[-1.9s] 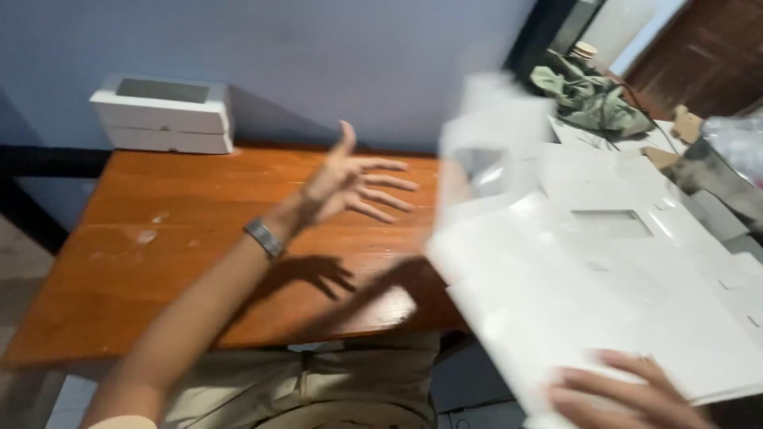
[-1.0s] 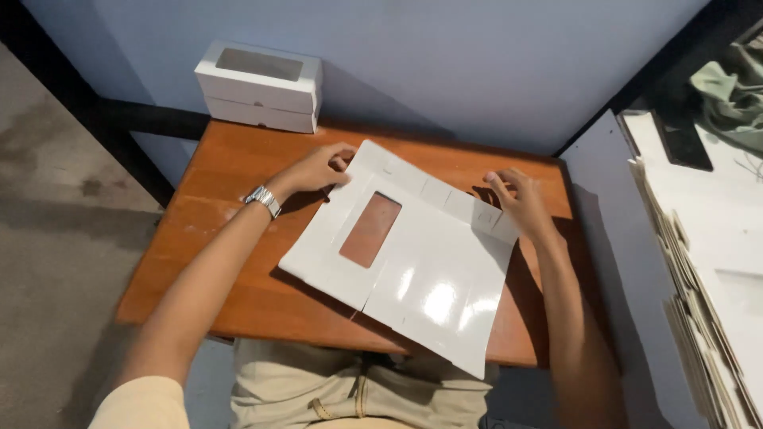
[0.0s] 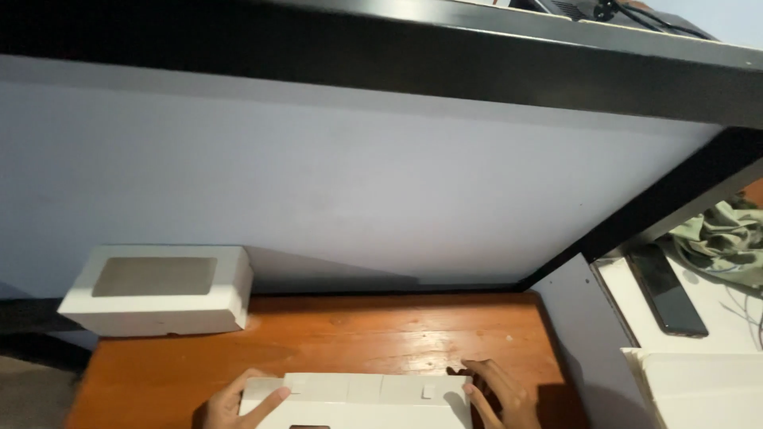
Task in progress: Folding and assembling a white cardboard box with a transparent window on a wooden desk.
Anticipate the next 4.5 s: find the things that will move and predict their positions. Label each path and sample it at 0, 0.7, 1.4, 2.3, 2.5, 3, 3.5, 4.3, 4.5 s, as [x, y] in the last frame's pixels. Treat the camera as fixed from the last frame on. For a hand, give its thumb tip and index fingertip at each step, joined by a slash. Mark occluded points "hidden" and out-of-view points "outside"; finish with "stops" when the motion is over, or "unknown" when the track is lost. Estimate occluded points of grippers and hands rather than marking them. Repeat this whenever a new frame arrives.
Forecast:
flat white cardboard box blank with window: [364, 411] outside outside outside outside outside outside outside [363, 410]
left hand: [286, 388]/[275, 391] [285, 385]/[273, 379] [285, 390]/[262, 370] [298, 364]/[283, 351] [288, 362]/[270, 353] [264, 365]/[265, 354] [275, 389]/[269, 377] [277, 376]/[263, 367] [329, 379]/[320, 356]
right hand: [466, 385]/[462, 364] [441, 378]/[439, 381] [445, 359]/[444, 341] [471, 354]/[466, 335] [456, 352]/[456, 328] [460, 344]/[454, 334] [470, 347]/[472, 334] [470, 345]/[476, 322] [452, 348]/[455, 333]

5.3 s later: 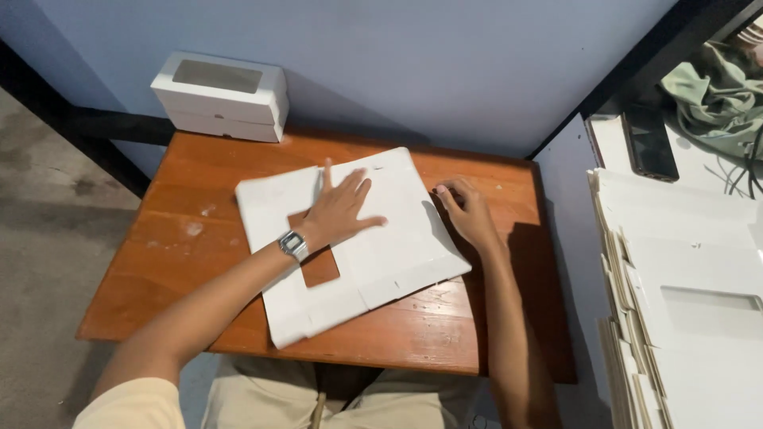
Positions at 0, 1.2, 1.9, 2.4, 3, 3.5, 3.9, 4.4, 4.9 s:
flat white cardboard box blank with window: [352, 244] [345, 321] [366, 338] [349, 320] [337, 328] [338, 326] [339, 327] [339, 314] [344, 314]
left hand: [389, 223]/[368, 183] [335, 231]/[354, 210] [378, 233]/[385, 227] [370, 217]/[373, 209] [360, 226]/[368, 220] [364, 224]/[372, 218] [365, 226]/[372, 222] [360, 221]/[372, 214] [367, 218]/[376, 216]
right hand: [439, 186]/[436, 186] [418, 228]/[411, 216] [390, 214]/[389, 218] [383, 210]/[383, 223] [380, 216]/[384, 234] [378, 214]/[383, 233] [380, 214]/[384, 233] [380, 207]/[380, 221] [384, 202]/[380, 220]

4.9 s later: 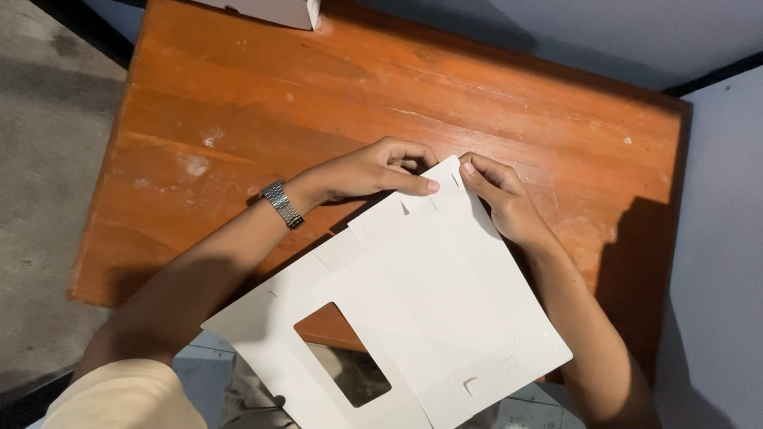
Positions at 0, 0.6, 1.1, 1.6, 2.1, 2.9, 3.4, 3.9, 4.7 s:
flat white cardboard box blank with window: [391, 317] [380, 310] [383, 310] [386, 310] [393, 312] [390, 309] [401, 296] [401, 296] [392, 289]
left hand: [436, 190]/[445, 182] [421, 185]/[425, 194] [433, 179]/[435, 196] [428, 179]/[423, 194] [420, 204]/[416, 190] [428, 184]/[433, 166] [407, 195]/[412, 186] [402, 181]/[404, 188] [414, 168]/[426, 175]
right hand: [461, 164]/[451, 190] [467, 167]/[474, 192] [466, 162]/[473, 190] [473, 158]/[478, 191] [473, 160]/[477, 192] [481, 158]/[482, 183] [501, 146]/[497, 164] [498, 147]/[497, 166] [510, 140]/[509, 169]

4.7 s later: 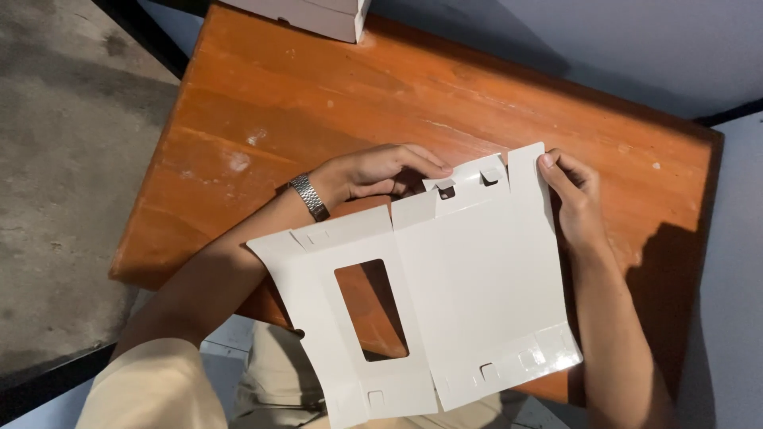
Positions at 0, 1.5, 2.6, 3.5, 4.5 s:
left hand: [449, 176]/[458, 184] [453, 178]/[450, 189] [455, 183]/[456, 198] [430, 176]/[436, 171] [434, 182]/[441, 186]
right hand: [543, 156]/[540, 183] [542, 152]/[540, 179] [514, 170]/[506, 182] [523, 158]/[514, 173] [521, 160]/[516, 172]

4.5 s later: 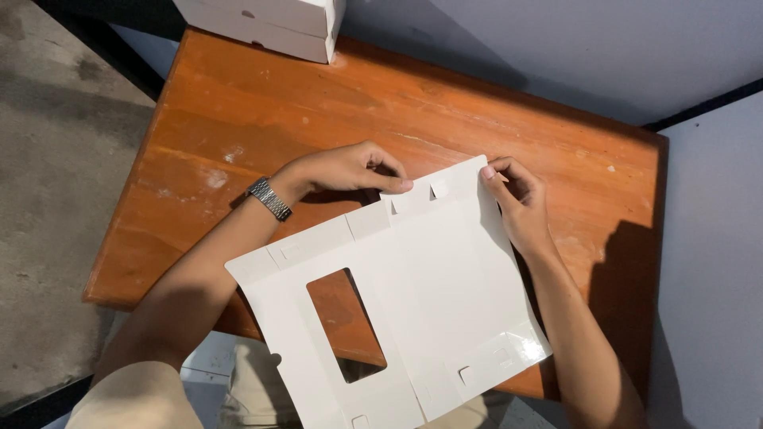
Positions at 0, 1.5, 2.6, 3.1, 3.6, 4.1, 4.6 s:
flat white cardboard box blank with window: [393, 299] [408, 299] [475, 275] [477, 274] [481, 272] [507, 250] [512, 249]
left hand: [406, 190]/[414, 194] [406, 197]/[411, 198] [438, 228]/[459, 191] [441, 210]/[441, 203] [439, 218]/[442, 192] [438, 189]/[436, 175] [423, 172]/[431, 187]
right hand: [487, 167]/[484, 178] [500, 173]/[507, 155] [453, 198]/[457, 184] [466, 190]/[472, 172] [453, 205]/[465, 170] [495, 188]/[509, 181] [449, 214]/[439, 197]

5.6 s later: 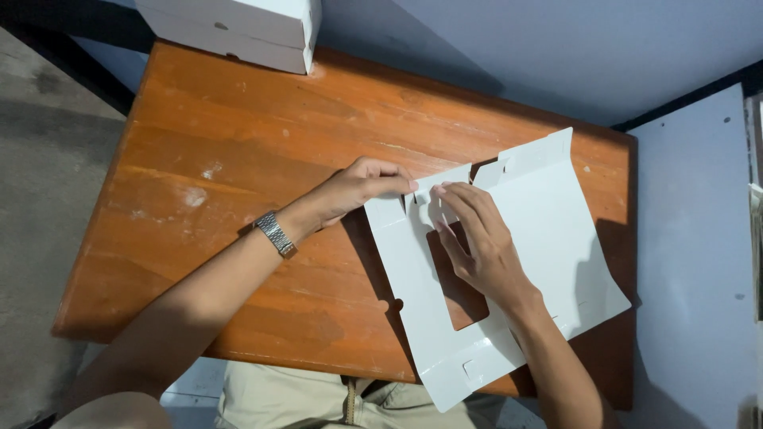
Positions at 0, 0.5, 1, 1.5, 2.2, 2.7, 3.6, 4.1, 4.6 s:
flat white cardboard box blank with window: [501, 257] [512, 252] [515, 254] [515, 254] [508, 246] [400, 247] [361, 323] [382, 352] [380, 349]
left hand: [411, 185]/[418, 193] [414, 180]/[427, 166] [427, 182]/[427, 180] [419, 184]/[426, 181] [408, 203]/[412, 148] [362, 161]/[376, 130] [382, 193]/[383, 175] [437, 241]/[432, 228] [430, 227]/[428, 220]
right hand: [438, 223]/[430, 194] [444, 215]/[445, 179] [435, 226]/[433, 184] [432, 229]/[429, 185] [431, 224]/[453, 163] [552, 178]/[565, 134] [621, 161]/[564, 196] [440, 225]/[439, 230] [443, 219]/[444, 220]

